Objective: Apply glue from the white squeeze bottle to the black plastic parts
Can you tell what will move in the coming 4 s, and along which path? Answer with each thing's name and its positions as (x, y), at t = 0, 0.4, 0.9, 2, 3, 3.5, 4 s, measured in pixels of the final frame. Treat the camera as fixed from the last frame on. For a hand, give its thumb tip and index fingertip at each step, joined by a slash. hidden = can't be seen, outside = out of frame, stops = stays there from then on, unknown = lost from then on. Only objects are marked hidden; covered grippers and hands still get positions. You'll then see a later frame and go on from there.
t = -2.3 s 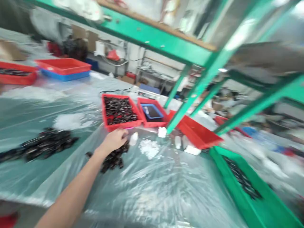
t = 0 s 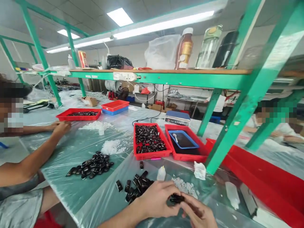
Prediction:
black plastic part: (176, 198) (181, 194) (182, 199) (190, 194) (189, 188) (189, 189) (186, 191)
left hand: (179, 210)/(183, 199) (179, 196)/(179, 193) (181, 201)/(183, 196) (175, 193)/(176, 191) (166, 169)/(166, 163) (164, 166)/(167, 180) (164, 165)/(163, 172)
right hand: (181, 201)/(176, 194) (186, 196)/(178, 191) (179, 202)/(176, 196) (189, 199)/(186, 193) (189, 194)/(188, 189) (188, 195)/(187, 198) (185, 196)/(183, 200)

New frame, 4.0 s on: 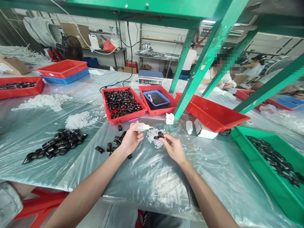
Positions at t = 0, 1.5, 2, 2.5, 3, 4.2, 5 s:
black plastic part: (160, 134) (156, 140) (156, 140) (156, 140) (156, 139) (162, 133) (159, 135)
left hand: (140, 120)/(140, 126) (144, 125)/(142, 130) (145, 127)/(143, 130) (145, 128)/(143, 130) (145, 129)/(143, 130) (140, 123)/(141, 127) (143, 125)/(142, 129)
right hand: (159, 138)/(158, 140) (156, 142)/(155, 145) (157, 142)/(155, 145) (157, 142)/(155, 144) (157, 142)/(155, 144) (164, 135)/(159, 133) (161, 135)/(157, 136)

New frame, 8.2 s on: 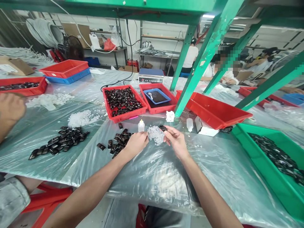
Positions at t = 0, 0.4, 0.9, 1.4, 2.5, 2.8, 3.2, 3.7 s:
black plastic part: (162, 128) (157, 133) (157, 135) (160, 131) (157, 135) stops
left hand: (146, 137)/(147, 139) (153, 130)/(152, 132) (154, 132)/(153, 134) (154, 145)/(156, 148) (155, 133)/(153, 133) (155, 133)/(153, 133) (154, 134)/(154, 133) (155, 135)/(155, 131)
right hand: (163, 131)/(162, 126) (159, 135)/(157, 130) (157, 137)/(156, 132) (160, 133)/(160, 128) (157, 137)/(155, 132) stops

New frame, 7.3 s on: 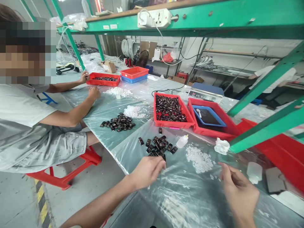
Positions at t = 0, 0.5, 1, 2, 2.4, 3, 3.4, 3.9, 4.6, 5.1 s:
black plastic part: hidden hidden (166, 139) (204, 160) (204, 160) (206, 164) (202, 162) (204, 162) (214, 161) (212, 160)
left hand: (163, 163)/(164, 171) (163, 136)/(160, 135) (163, 140)/(164, 139) (204, 166)/(205, 158) (204, 163)/(205, 158) (202, 160)/(205, 160) (202, 155)/(202, 157) (200, 156)/(199, 157) (190, 167)/(190, 172) (197, 152)/(196, 153)
right hand: (222, 163)/(219, 165) (221, 162)/(216, 166) (218, 164)/(213, 169) (203, 165)/(203, 160) (204, 165)/(203, 160) (206, 167)/(202, 161) (206, 167)/(202, 161) (207, 167)/(204, 161) (215, 164)/(214, 160) (211, 164)/(212, 161)

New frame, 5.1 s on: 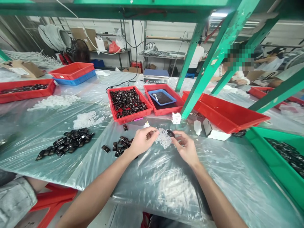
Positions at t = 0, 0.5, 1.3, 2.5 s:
black plastic part: (171, 134) (164, 138) (170, 134) (172, 133)
left hand: (158, 133)/(158, 134) (164, 139)/(165, 137) (140, 119)/(139, 118) (151, 127)/(145, 122)
right hand: (171, 137)/(172, 134) (164, 143)/(164, 137) (170, 137)/(169, 132) (171, 135)/(173, 130)

